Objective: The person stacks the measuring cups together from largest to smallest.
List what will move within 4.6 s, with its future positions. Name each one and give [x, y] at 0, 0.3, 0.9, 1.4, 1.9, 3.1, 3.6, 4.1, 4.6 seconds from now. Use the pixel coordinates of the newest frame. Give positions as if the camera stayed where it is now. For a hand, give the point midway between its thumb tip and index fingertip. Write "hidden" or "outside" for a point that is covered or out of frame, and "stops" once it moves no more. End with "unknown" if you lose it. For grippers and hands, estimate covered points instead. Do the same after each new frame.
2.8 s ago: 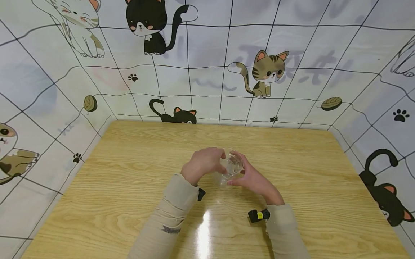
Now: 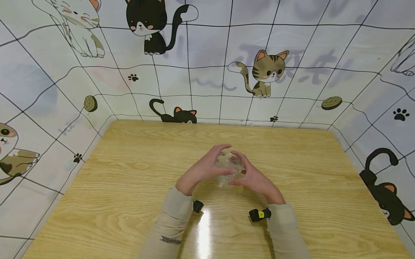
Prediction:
stack of clear plastic measuring cups: [229, 166] [229, 166] [229, 166] [229, 165] [229, 164] [232, 160] [232, 156] stops
left hand: [235, 158] [234, 157] [230, 159] [229, 159] [229, 161] [227, 159] stops
right hand: [233, 166] [233, 165] [235, 165] [236, 164] [235, 163] [238, 160] [240, 157] [240, 156] [246, 153]

